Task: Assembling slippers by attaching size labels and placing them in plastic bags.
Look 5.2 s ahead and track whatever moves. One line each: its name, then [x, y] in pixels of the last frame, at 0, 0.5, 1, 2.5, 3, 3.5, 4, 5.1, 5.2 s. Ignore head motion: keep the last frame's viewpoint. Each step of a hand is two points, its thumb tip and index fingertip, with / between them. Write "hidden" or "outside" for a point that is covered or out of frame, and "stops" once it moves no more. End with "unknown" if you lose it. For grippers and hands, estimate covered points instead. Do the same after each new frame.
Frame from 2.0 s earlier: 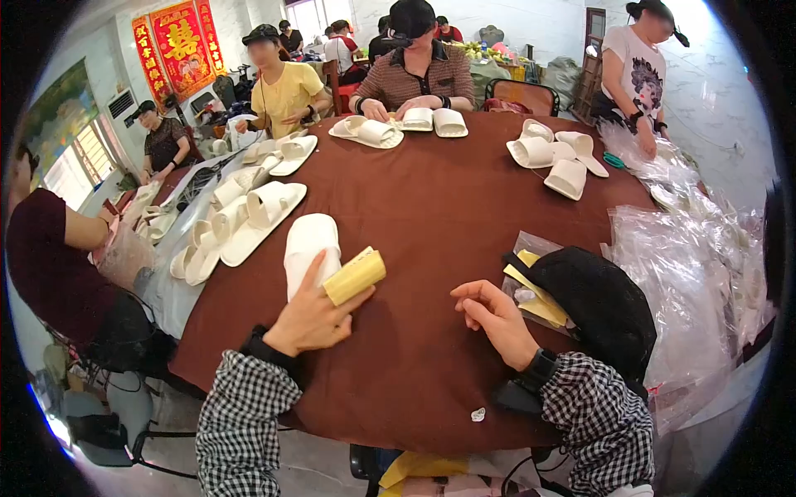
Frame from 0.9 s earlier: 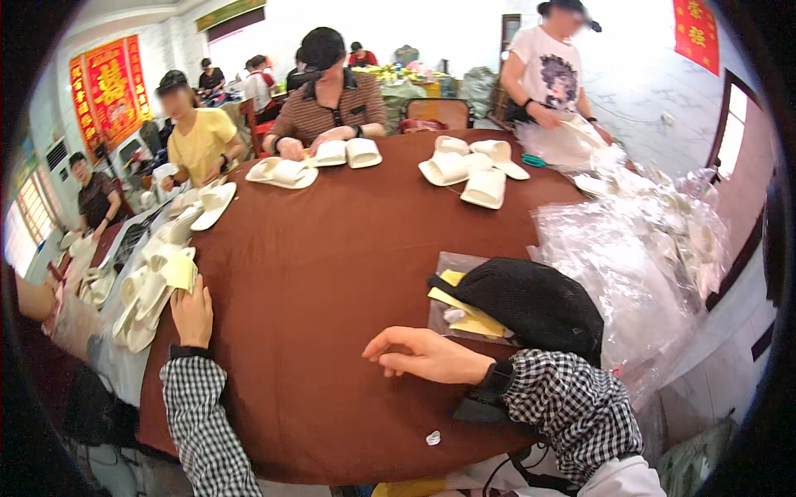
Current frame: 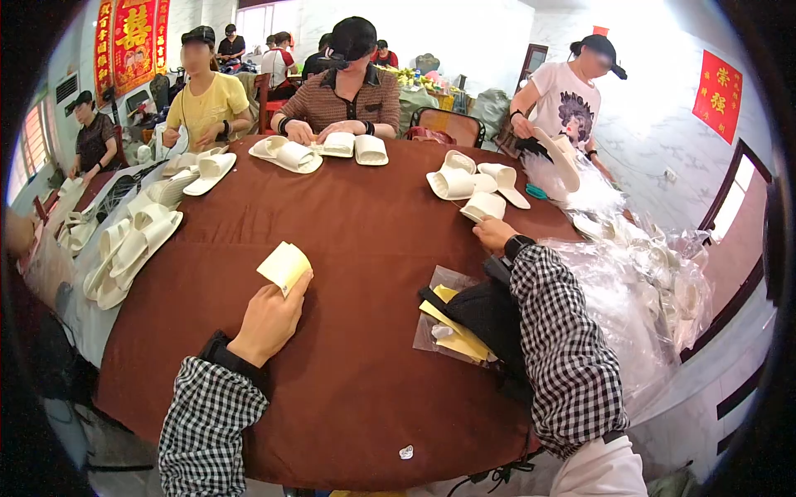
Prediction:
yellow size-label sheet: [284, 267] [252, 266] [242, 270] [329, 281] [329, 279] [380, 301] [389, 324] [385, 336] [385, 336]
white slide slipper: [484, 205] [329, 331] [315, 339] [318, 364] [321, 377] [334, 368] stops
white slide slipper: [456, 184] [329, 267] [310, 270] [399, 346] [397, 344] [393, 333] stops
left hand: [296, 302]/[309, 272] [279, 274]/[279, 258] [302, 310]/[265, 263] [363, 329]/[359, 285] [364, 326]/[360, 283] [362, 343]/[397, 330] [371, 338]/[372, 292] [390, 345]/[393, 323] [390, 345]/[393, 325]
right hand: [471, 229]/[477, 233] [319, 406]/[307, 390] [340, 276]/[340, 244] [417, 344]/[421, 318] [410, 362]/[404, 354] [421, 321]/[423, 292] [414, 326]/[409, 306] [408, 355]/[404, 335] [408, 354]/[404, 335]

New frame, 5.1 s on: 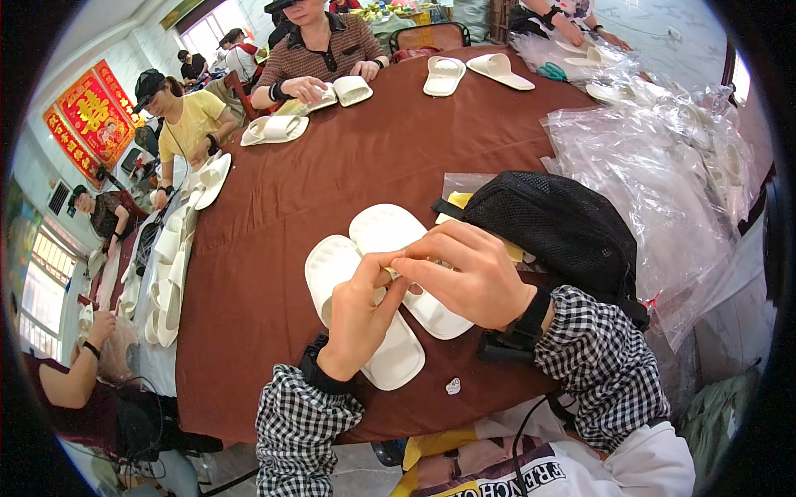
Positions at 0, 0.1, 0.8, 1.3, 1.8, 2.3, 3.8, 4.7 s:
yellow size-label sheet: [393, 270] [393, 270] [400, 257] [324, 222] [333, 226] [336, 229] hidden [341, 230]
left hand: [406, 277]/[401, 253] [406, 277]/[402, 254] [404, 279]/[391, 243] [308, 238]/[307, 221] [319, 240]/[317, 221] [322, 242]/[319, 221] unknown
right hand: [420, 284]/[406, 264] [420, 282]/[406, 264] [416, 277]/[418, 269] [382, 317]/[384, 313] [383, 316]/[384, 312] [381, 315]/[383, 305] [415, 331]/[379, 325] [415, 330]/[396, 320]

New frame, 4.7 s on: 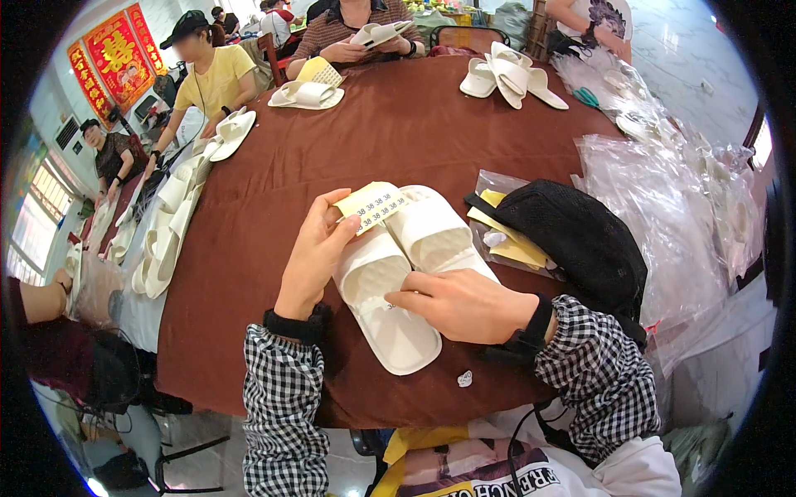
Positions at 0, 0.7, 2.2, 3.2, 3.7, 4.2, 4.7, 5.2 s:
yellow size-label sheet: [371, 205] [369, 205] [334, 212] [317, 186] [300, 192] [322, 218] [361, 251] [375, 264]
white slide slipper: [383, 294] [383, 294] [383, 294] [349, 281] [343, 267] [346, 250] [330, 255] [335, 259]
white slide slipper: [438, 246] [438, 246] [443, 254] [427, 267] [415, 269] [409, 271] [416, 262] [416, 255]
left hand: [357, 213]/[353, 194] [358, 216]/[354, 194] [329, 210]/[340, 196] [347, 254]/[329, 182] [327, 242]/[304, 179] [361, 273]/[329, 213] [410, 312]/[375, 249] [409, 320]/[393, 262]
right hand: [430, 318]/[413, 305] [428, 320]/[405, 306] [455, 225]/[445, 206] [450, 248]/[437, 212] [439, 264]/[424, 216] [419, 278]/[417, 229] [413, 272]/[410, 222] [408, 270]/[409, 219]

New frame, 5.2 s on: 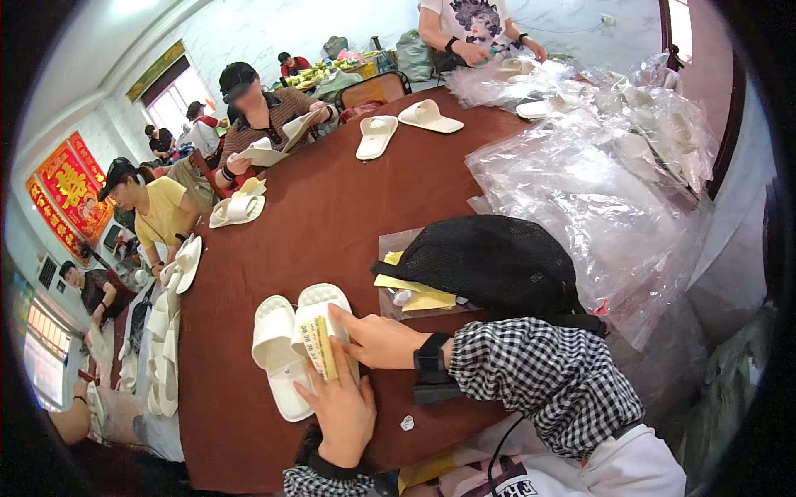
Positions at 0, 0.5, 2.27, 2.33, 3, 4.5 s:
yellow size-label sheet: [318, 348] [261, 362] [206, 323] [231, 312] [337, 293] [322, 298]
white slide slipper: [281, 354] [233, 364] [150, 376] [150, 376] [150, 376] hidden
white slide slipper: [326, 338] [269, 351] [158, 361] [158, 361] [158, 361] hidden
left hand: [366, 384]/[331, 342] [297, 391]/[268, 356] [234, 345]/[213, 320] [254, 335]/[238, 311] [337, 322]/[346, 299] [323, 330]/[335, 302]
right hand: [348, 344]/[336, 301] [347, 354]/[330, 320] [357, 355]/[345, 339] [354, 356]/[342, 341] [364, 386]/[353, 365] [684, 212]/[681, 194]

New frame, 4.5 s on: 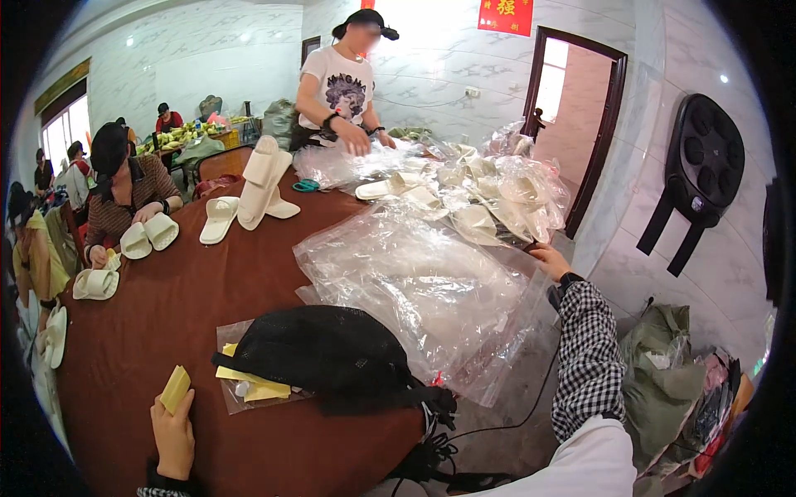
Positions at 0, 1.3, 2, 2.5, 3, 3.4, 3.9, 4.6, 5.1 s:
yellow size-label sheet: [175, 389] [173, 392] [169, 391] [167, 393] [185, 388] [181, 393] [187, 373] [335, 279] [355, 277]
white slide slipper: hidden hidden [573, 259] [616, 233] [634, 171] [401, 295] [397, 311] [406, 305] [416, 301]
white slide slipper: hidden hidden hidden hidden [576, 215] [366, 266] [371, 266] [412, 261] [409, 261]
clear plastic slipper bag: hidden [516, 225] [576, 262] [623, 237] [611, 197] [383, 278] [389, 285] [415, 286] [400, 278]
left hand: [183, 421]/[188, 394] [185, 423]/[188, 399] [178, 413]/[185, 392] [176, 413]/[184, 394] [194, 417]/[194, 391] [192, 421]/[192, 395] [207, 402]/[206, 378] [352, 313]/[343, 286] [362, 305]/[362, 288]
right hand: [534, 265]/[529, 250] [514, 241]/[503, 226] [556, 272]/[561, 274] [644, 227]/[637, 230] [655, 162]/[634, 150] [461, 201]/[453, 194] [450, 238]/[462, 251] [538, 244]/[508, 242] [419, 297]/[408, 290]

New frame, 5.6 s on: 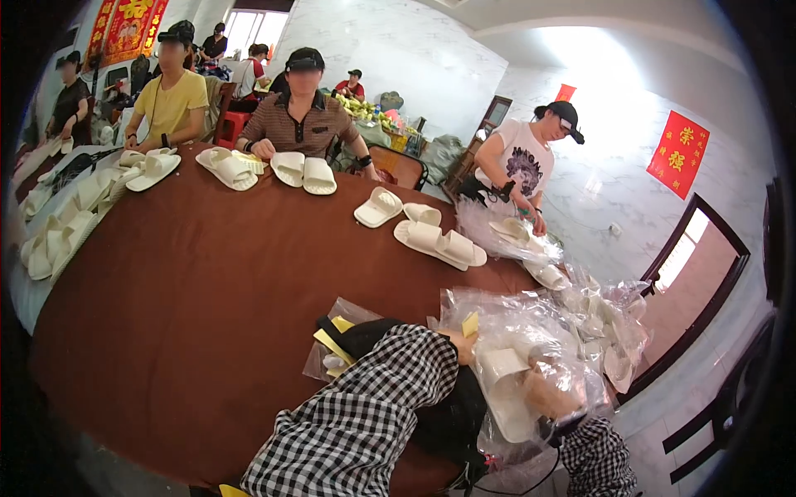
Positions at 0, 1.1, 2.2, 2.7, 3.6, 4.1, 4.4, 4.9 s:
yellow size-label sheet: [470, 326] [342, 247] [213, 286] [251, 335] [241, 346] [241, 342] [210, 289] [209, 285]
white slide slipper: [507, 391] [553, 389] [230, 375] stops
white slide slipper: [529, 354] [582, 370] [285, 357] [276, 354] stops
clear plastic slipper bag: [522, 367] [491, 366] stops
left hand: [472, 353]/[472, 335] [352, 285]/[363, 265] [238, 329]/[238, 290] [250, 348]/[252, 315] [253, 353]/[255, 349] [251, 348]/[251, 342] [215, 295]/[219, 289] [212, 288]/[217, 281]
right hand: [525, 386]/[526, 377] [417, 390]/[405, 379] [313, 333]/[301, 305] [275, 352]/[267, 318] [274, 351]/[272, 344] [273, 354]/[277, 348] [247, 376]/[249, 370] [242, 381]/[244, 379]

